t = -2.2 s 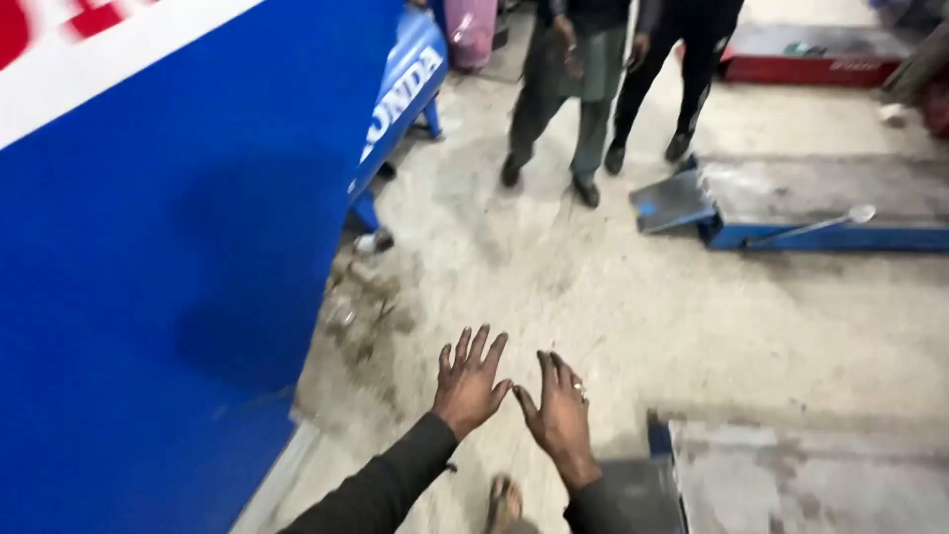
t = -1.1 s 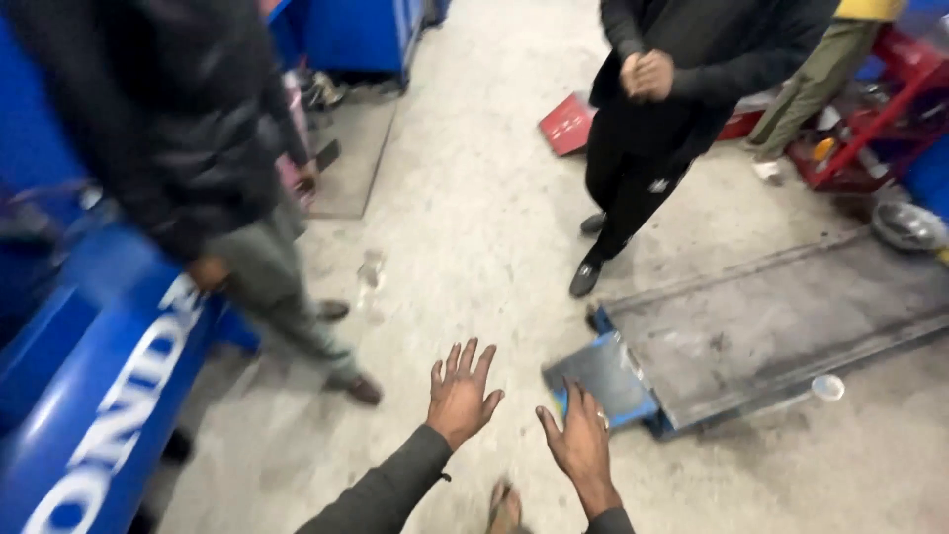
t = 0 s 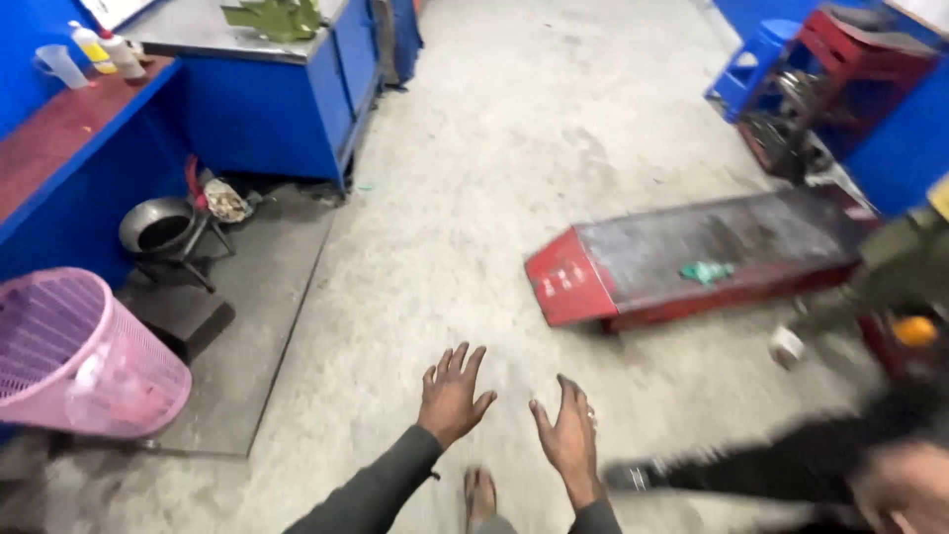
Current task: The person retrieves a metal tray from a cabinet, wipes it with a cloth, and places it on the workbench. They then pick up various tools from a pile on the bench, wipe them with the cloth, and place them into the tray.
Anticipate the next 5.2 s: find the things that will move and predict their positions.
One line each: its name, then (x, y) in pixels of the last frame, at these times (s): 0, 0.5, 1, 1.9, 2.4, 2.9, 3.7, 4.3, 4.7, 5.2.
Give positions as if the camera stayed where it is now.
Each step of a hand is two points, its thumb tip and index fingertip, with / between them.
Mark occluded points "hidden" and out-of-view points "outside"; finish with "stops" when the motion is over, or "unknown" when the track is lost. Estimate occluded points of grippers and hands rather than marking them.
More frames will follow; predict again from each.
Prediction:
black cloth with pink patch: hidden hidden outside outside outside outside outside (257, 32) (157, 2) (157, 2)
left hand: (491, 394)/(480, 351) (421, 164)/(410, 138) (390, 38)/(377, 24) outside outside outside outside outside outside outside
right hand: (535, 404)/(560, 377) (441, 155)/(451, 140) (397, 34)/(403, 32) outside outside outside outside outside outside outside

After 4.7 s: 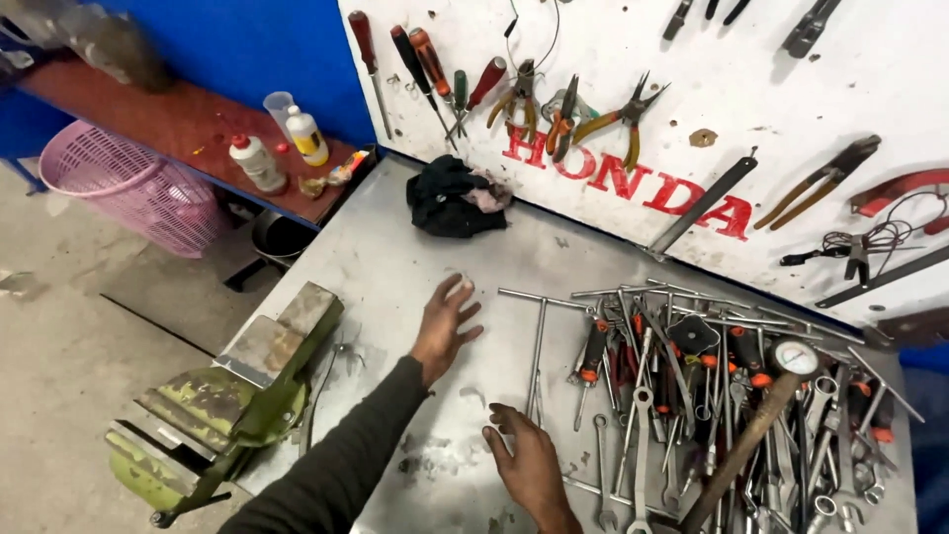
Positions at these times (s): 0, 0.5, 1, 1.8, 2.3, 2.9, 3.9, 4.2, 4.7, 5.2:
wooden-handled hammer: (737, 457) (737, 457) (737, 457) (737, 457) (737, 457) (737, 457) (731, 453) (704, 441) (476, 443) (470, 441)
pressure gauge with black hose: (795, 357) (795, 357) (795, 357) (795, 357) (795, 357) (795, 357) (795, 359) (818, 396) (539, 371) (495, 358)
left hand: (469, 283)/(463, 275) (514, 414)/(511, 406) (531, 464)/(531, 460) outside outside outside outside/(718, 523) outside/(714, 521) (497, 533)/(475, 503) outside/(465, 511)
right hand: (487, 429)/(490, 408) (531, 448)/(533, 437) (539, 497)/(543, 483) outside outside outside outside outside (673, 530)/(652, 509) outside

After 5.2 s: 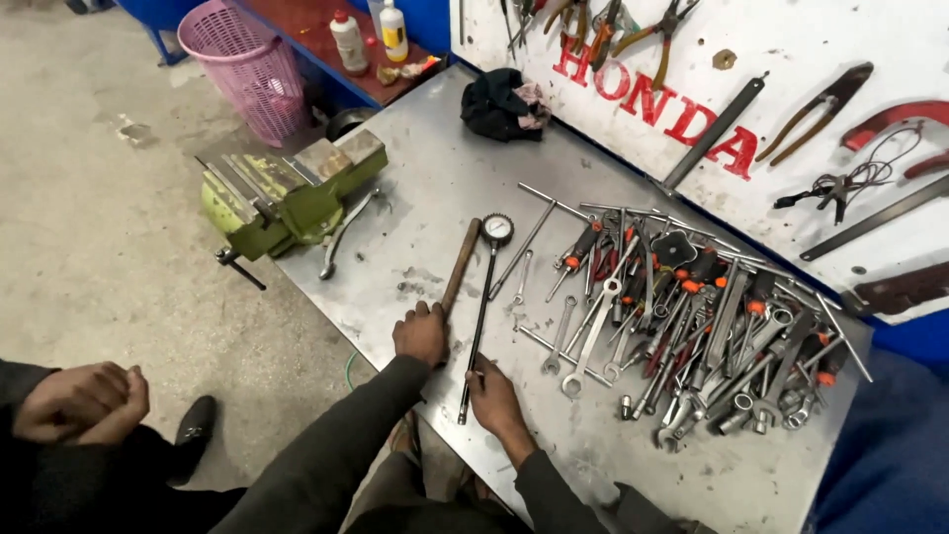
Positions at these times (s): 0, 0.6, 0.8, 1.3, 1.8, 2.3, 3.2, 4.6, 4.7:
large metal tray: hidden hidden hidden hidden hidden hidden (374, 369) (411, 439) (412, 443)
left hand: (444, 326)/(436, 308) (417, 318)/(415, 300) (396, 334)/(402, 308) (373, 424)/(386, 401) (328, 527)/(340, 503) (371, 495)/(382, 485) (416, 414)/(418, 394) (365, 441)/(363, 446) (360, 439)/(361, 444)
right hand: (468, 369)/(475, 351) (418, 367)/(429, 352) (413, 381)/(426, 372) (386, 484)/(399, 472) outside (397, 529)/(404, 525) (437, 439)/(454, 435) (415, 451)/(420, 453) (417, 454)/(425, 453)

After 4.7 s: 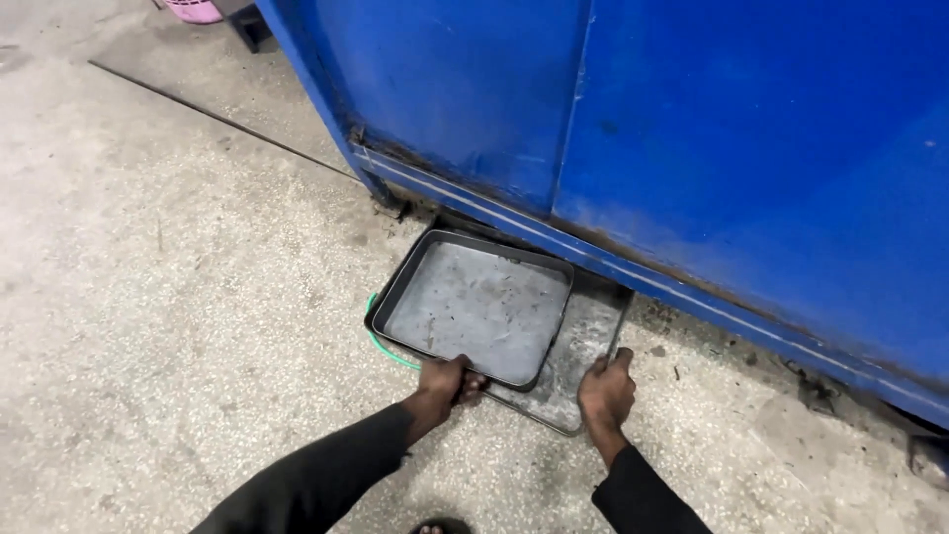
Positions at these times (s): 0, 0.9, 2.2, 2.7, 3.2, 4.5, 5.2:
large metal tray: (571, 353) (607, 394) (679, 468) outside hidden hidden hidden
small deep metal tray: (474, 309) (408, 289) hidden hidden hidden hidden hidden
left hand: (469, 365)/(475, 373) (390, 340)/(404, 361) (510, 294)/(492, 327) (853, 300)/(783, 160) unknown
right hand: (606, 358)/(615, 356) (715, 472)/(724, 465) outside unknown

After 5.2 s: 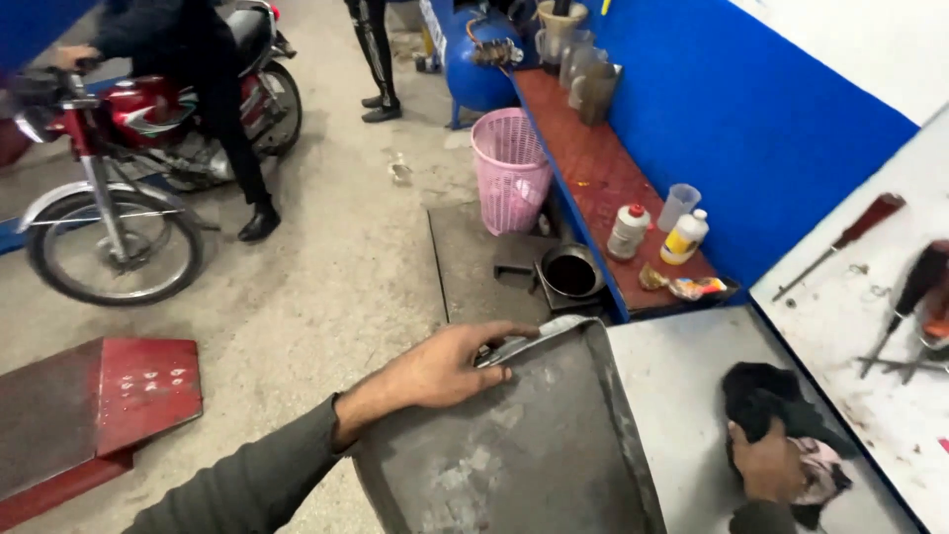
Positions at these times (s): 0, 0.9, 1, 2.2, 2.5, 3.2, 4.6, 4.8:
black cloth with pink patch: (780, 430) (561, 485) (553, 530) outside outside outside outside outside
large metal tray: (512, 445) (569, 520) (565, 502) (516, 514) (482, 508) (385, 513) outside outside
left hand: (507, 374)/(537, 335) (609, 452)/(663, 412) (607, 447)/(661, 407) (490, 483)/(592, 473) (435, 478)/(523, 470) (296, 453)/(365, 439) outside (270, 529)/(281, 481)
right hand: (731, 425)/(774, 422) (497, 512)/(533, 493) outside outside outside outside outside outside

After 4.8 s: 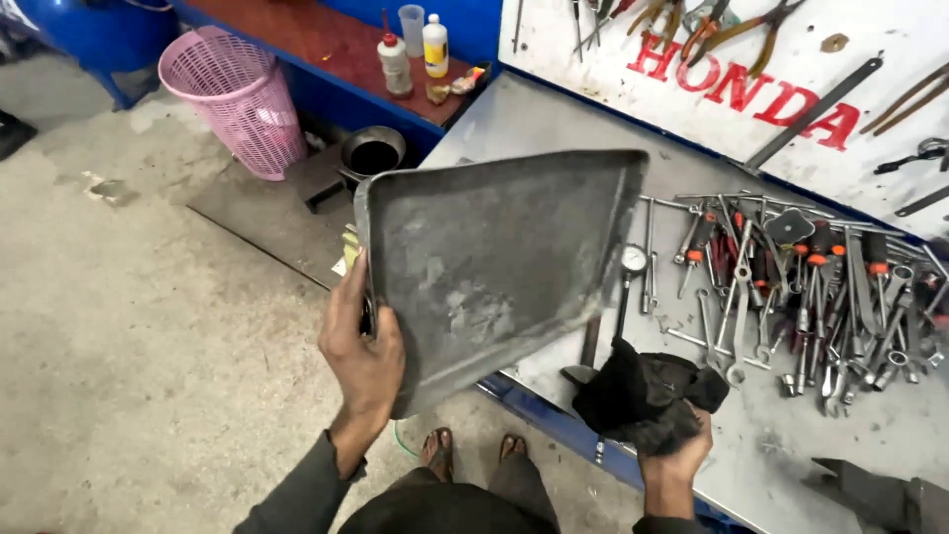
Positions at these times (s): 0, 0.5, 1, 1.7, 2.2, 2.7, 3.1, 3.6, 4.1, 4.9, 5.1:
black cloth with pink patch: (647, 398) (723, 398) (722, 400) (748, 421) (770, 438) (831, 442) (776, 406) (751, 373) (835, 358) stops
pressure gauge with black hose: (632, 260) (632, 260) (632, 260) (767, 303) (745, 311) (738, 284) (756, 288) stops
large metal tray: (494, 271) (556, 282) (572, 276) (577, 269) stops
left hand: (382, 304)/(367, 252) (499, 352)/(469, 310) (522, 334)/(517, 321) (660, 420)/(640, 392) (663, 464)/(645, 439) (719, 412)/(714, 422) (753, 330)/(760, 347) (754, 335)/(747, 360) (743, 335)/(742, 341) (736, 350)/(730, 347) (700, 343)/(696, 340)
right hand: (630, 373)/(631, 364) (716, 378)/(712, 369) (731, 383)/(727, 374) (771, 414)/(767, 404) (807, 436)/(802, 426) (869, 445)/(875, 434) (832, 358)/(804, 359) (751, 380)/(767, 339) (789, 340)/(773, 318) (742, 353)/(731, 343) (736, 348)/(725, 342)

